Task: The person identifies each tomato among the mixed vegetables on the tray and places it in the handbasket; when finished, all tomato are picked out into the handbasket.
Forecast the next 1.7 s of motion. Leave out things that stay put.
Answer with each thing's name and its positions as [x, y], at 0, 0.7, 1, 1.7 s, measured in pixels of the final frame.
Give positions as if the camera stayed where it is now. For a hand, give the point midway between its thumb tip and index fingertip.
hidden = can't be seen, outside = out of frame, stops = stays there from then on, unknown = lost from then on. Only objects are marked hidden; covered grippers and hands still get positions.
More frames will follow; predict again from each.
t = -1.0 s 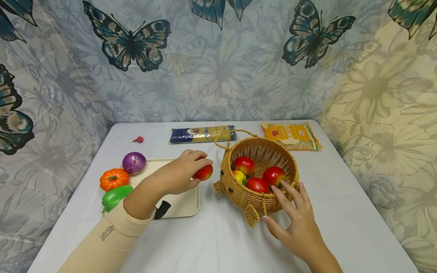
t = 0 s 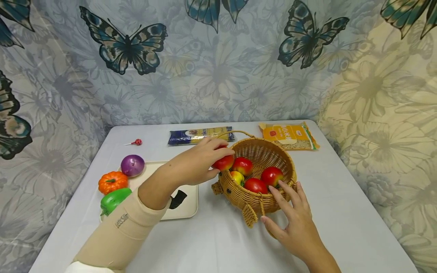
red and yellow tomato: [224, 161] [244, 160] [251, 164] [262, 163]
left hand: [233, 164] [254, 162] [261, 166] [261, 171]

